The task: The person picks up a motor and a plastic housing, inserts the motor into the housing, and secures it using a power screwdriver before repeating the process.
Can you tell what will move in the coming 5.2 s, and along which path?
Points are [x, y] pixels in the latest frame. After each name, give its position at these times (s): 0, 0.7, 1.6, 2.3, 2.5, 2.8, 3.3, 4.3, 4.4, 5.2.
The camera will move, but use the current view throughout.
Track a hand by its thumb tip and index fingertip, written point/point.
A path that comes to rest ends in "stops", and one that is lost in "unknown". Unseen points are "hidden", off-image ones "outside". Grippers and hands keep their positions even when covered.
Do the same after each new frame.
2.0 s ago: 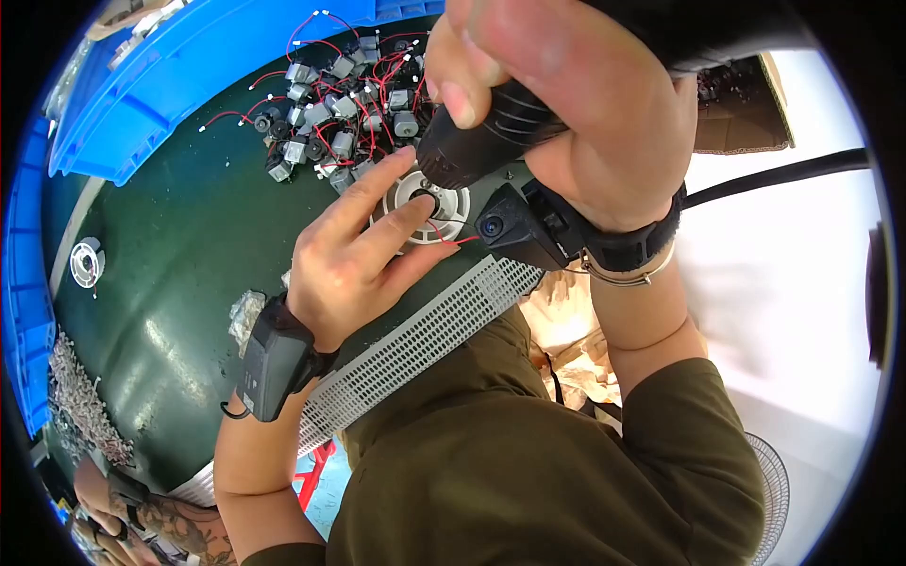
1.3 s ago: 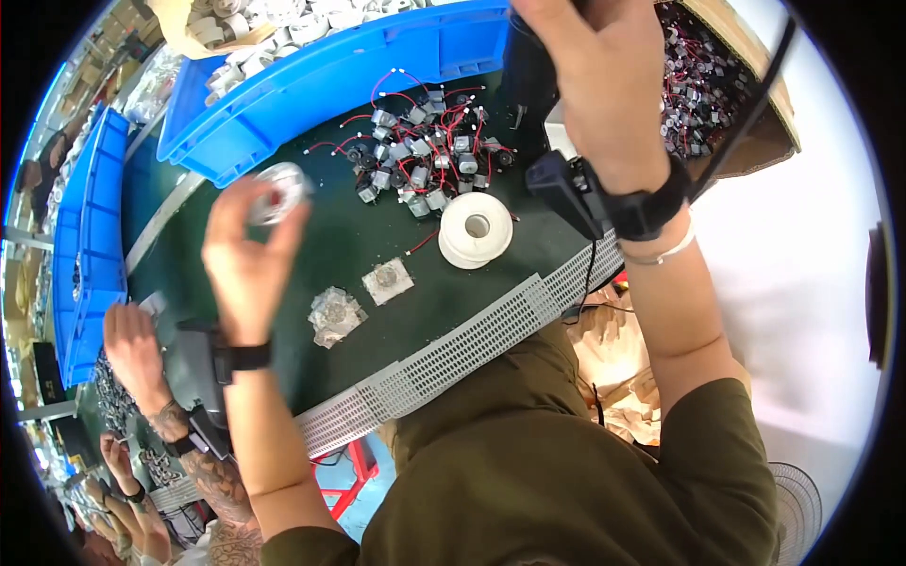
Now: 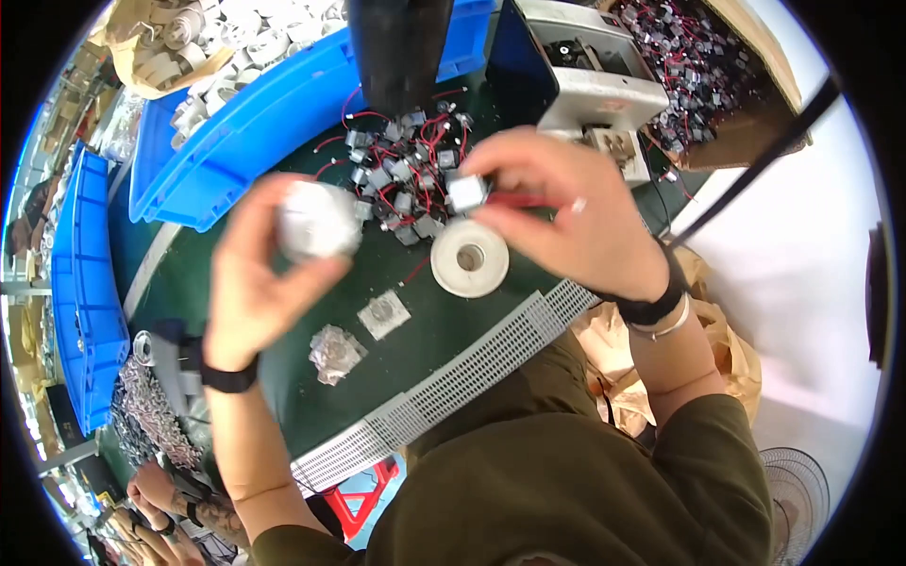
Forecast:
black power screwdriver: [401, 35] [401, 35] [401, 35] [707, 138] [704, 150] [686, 141] [706, 177] [599, 143] [600, 141] [637, 140]
round white plastic housing: [319, 222] [475, 256] [477, 253] [471, 254] [469, 258] [463, 259] [470, 256] [480, 254] [480, 254] [478, 261]
small motor with red wire: [467, 192] [490, 228] [479, 251] [466, 252] [463, 255] [457, 257] [467, 255] [479, 253] stops
left hand: [333, 261]/[302, 183] [496, 279]/[459, 212] [489, 297]/[467, 214] [467, 281]/[470, 254] [462, 284]/[466, 257] [455, 289]/[458, 257] [471, 283]/[470, 255] [484, 282]/[480, 256] [484, 283]/[480, 256] [465, 258]/[459, 238]
right hand: [485, 214]/[467, 173] [509, 241]/[496, 209] [501, 215]/[475, 174] [767, 75]/[745, 32] [739, 110]/[749, 72] [720, 94]/[732, 65] [729, 153]/[721, 98] [652, 66]/outside [650, 67]/outside [663, 104]/outside

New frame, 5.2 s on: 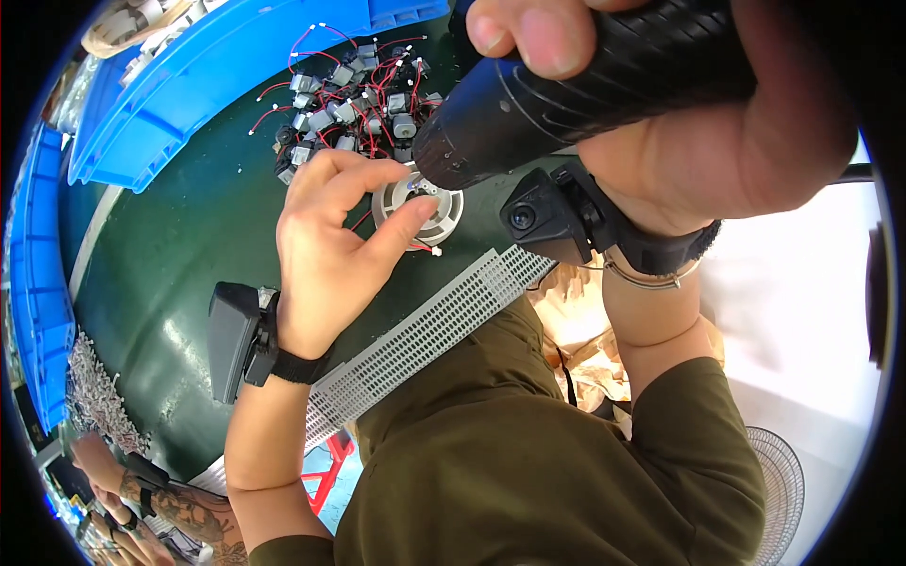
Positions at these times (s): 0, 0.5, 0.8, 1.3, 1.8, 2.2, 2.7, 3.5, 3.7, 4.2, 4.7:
black power screwdriver: [609, 78] [588, 76] [562, 66] [495, 77] [495, 50] outside outside stops
round white plastic housing: [419, 207] [417, 202] [415, 203] [412, 204] [415, 204] [116, 266] [115, 281] [113, 308] stops
round white plastic housing: hidden hidden hidden hidden hidden hidden hidden [195, 115] [418, 199] [414, 206] [408, 204]
small motor with red wire: hidden hidden hidden hidden hidden hidden hidden [474, 98] [458, 106] [432, 189] [411, 205]
left hand: [405, 204]/[397, 179] [382, 209]/[386, 167] [345, 203]/[353, 171] [420, 254]/[408, 200] [428, 235]/[415, 201] [133, 268]/[116, 262] [151, 27]/[147, 23] [205, 140]/[186, 75] [411, 234]/[389, 161] [432, 247]/[418, 158] [434, 244]/[378, 159]
right hand: outside outside outside outside [364, 10]/outside outside [342, 78]/[339, 77] [470, 122]/[462, 65] [468, 141]/[461, 86] [442, 208]/[434, 163] [422, 212]/[414, 179]

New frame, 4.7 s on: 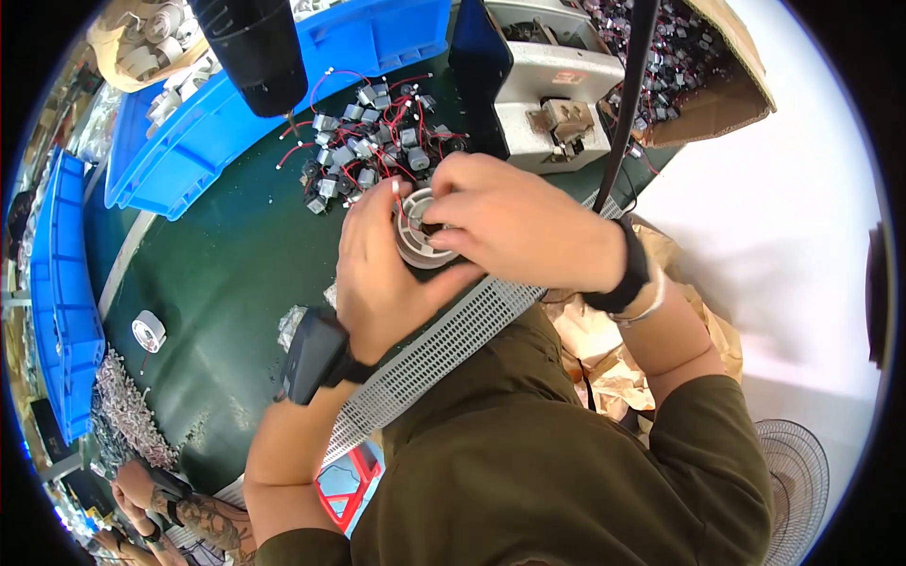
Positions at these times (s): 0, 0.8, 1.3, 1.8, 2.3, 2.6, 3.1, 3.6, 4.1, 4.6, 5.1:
black power screwdriver: [252, 40] [633, 86] [631, 97] [653, 118] [572, 108] [577, 102] [589, 108] [584, 119] [511, 39] outside outside
round white plastic housing: [428, 226] [431, 224] [420, 228] [422, 227] [437, 224] [437, 225] [438, 223] [438, 224] [277, 208] hidden hidden
small motor with red wire: [430, 226] [421, 225] [408, 231] [412, 230] [435, 223] [436, 222] [438, 221] [440, 223] hidden hidden hidden
left hand: [453, 262]/[399, 188] [424, 257]/[425, 222] [410, 268]/[414, 228] [419, 263]/[419, 224] [442, 259]/[435, 225] [445, 258]/[438, 225] [445, 261]/[440, 224] [448, 261]/[442, 223] [297, 234]/[268, 215] [139, 174]/[119, 160] [244, 49]/[238, 39]
right hand: [441, 233]/[431, 204] [678, 2]/outside [676, 49]/[682, 19] [684, 68]/[670, 29] outside [508, 11]/outside [532, 22]/outside [486, 71]/[474, 5] outside [366, 158]/[365, 163] [369, 143]/[353, 125]

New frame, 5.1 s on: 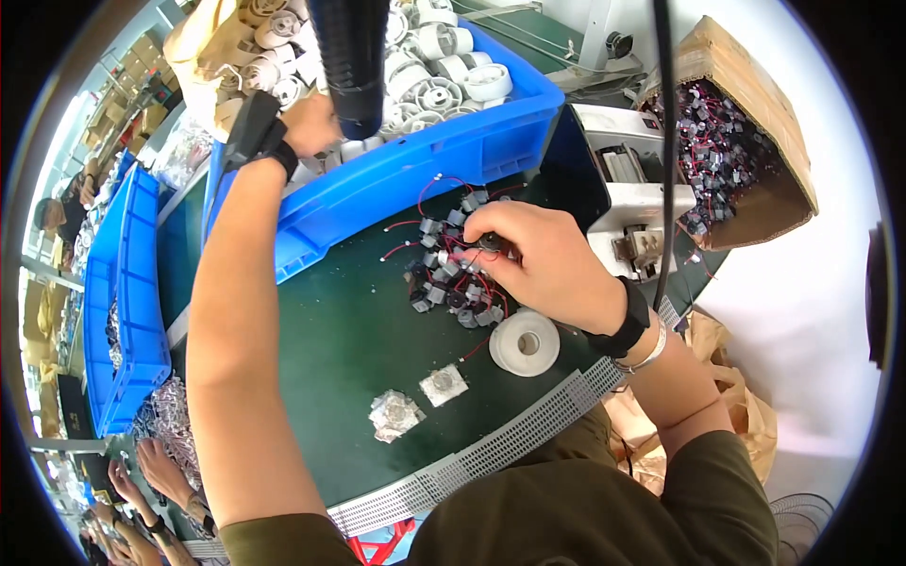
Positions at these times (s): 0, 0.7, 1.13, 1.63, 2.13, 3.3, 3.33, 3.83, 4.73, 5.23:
black power screwdriver: [350, 50] [350, 50] [350, 50] [350, 50] [536, 124] [691, 207] [691, 208] [695, 208] [699, 212] [698, 221]
small motor with red wire: [490, 243] [561, 296] [535, 331] [530, 333] [519, 330] [505, 333] stops
left hand: [341, 124]/[333, 110] [528, 360]/[528, 306] [528, 353]/[517, 303] [527, 380]/[518, 329] [514, 359]/[522, 332] [497, 358]/[512, 334] [497, 358]/[512, 334] [494, 359]/[511, 334] [496, 359]/[512, 332] [501, 357]/[512, 333]
right hand: [479, 263]/[466, 245] [563, 312]/[557, 278] [536, 344]/[531, 321] [568, 212]/[579, 170] [718, 88]/[660, 66] [742, 223]/[751, 186] [744, 225]/[752, 187] [737, 204]/[741, 170] [740, 207]/[740, 171] [723, 212]/[724, 179]

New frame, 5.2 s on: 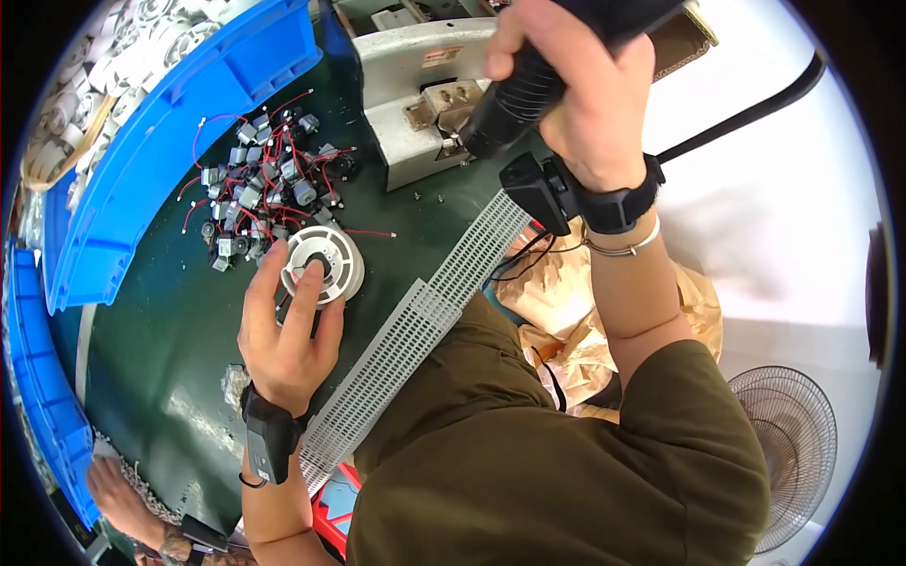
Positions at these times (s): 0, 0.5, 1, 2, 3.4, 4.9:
black power screwdriver: [545, 68] [390, 103] [353, 115] [338, 32] [183, 1] hidden
round white plastic housing: [320, 265] [331, 257] [335, 254] [210, 293] hidden [110, 415]
round white plastic housing: hidden hidden hidden hidden [63, 183] [328, 255]
small motor with red wire: hidden hidden hidden hidden [262, 184] [324, 252]
left hand: [325, 295]/[314, 265] [343, 287]/[322, 261] [347, 283]/[325, 258] [248, 301]/[208, 290] [62, 179]/[63, 163] [345, 294]/[311, 206]
right hand: outside outside [119, 100]/[136, 11] unknown

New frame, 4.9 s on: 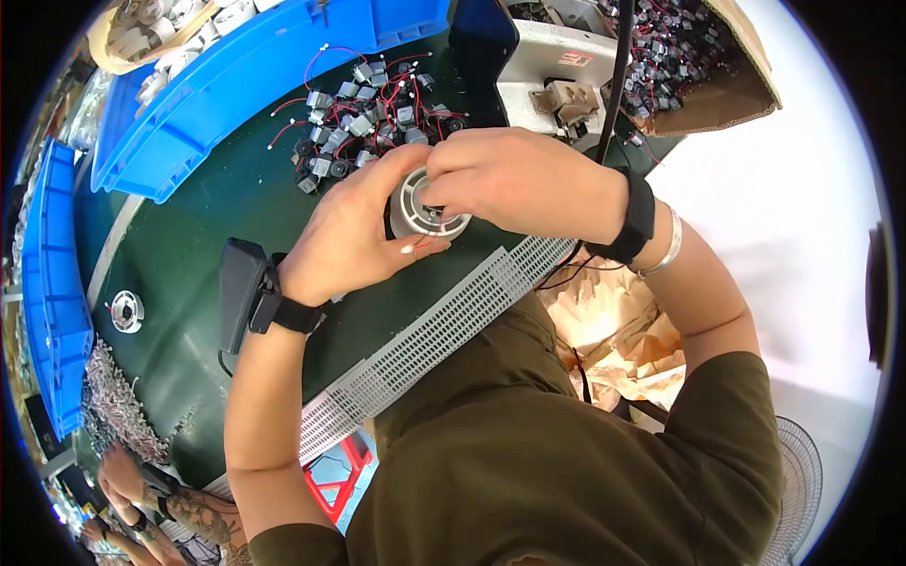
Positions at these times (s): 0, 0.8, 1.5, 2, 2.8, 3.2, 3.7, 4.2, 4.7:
black power screwdriver: hidden outside [635, 86] [680, 103] [526, 80] [514, 90] [500, 83] outside outside
round white plastic housing: [430, 204] [417, 205] [416, 213] [425, 207] [434, 208] [436, 208] [433, 210] [147, 283] hidden
small motor with red wire: [432, 198] [414, 204] [411, 213] [424, 207] [433, 208] [435, 207] [434, 208] hidden hidden
left hand: [434, 245]/[428, 154] [421, 241]/[426, 209] [410, 247]/[417, 211] [437, 240]/[427, 207] [447, 241]/[434, 211] [448, 242]/[434, 211] [450, 242]/[435, 212] [158, 286]/[119, 271] [185, 73]/[172, 69]

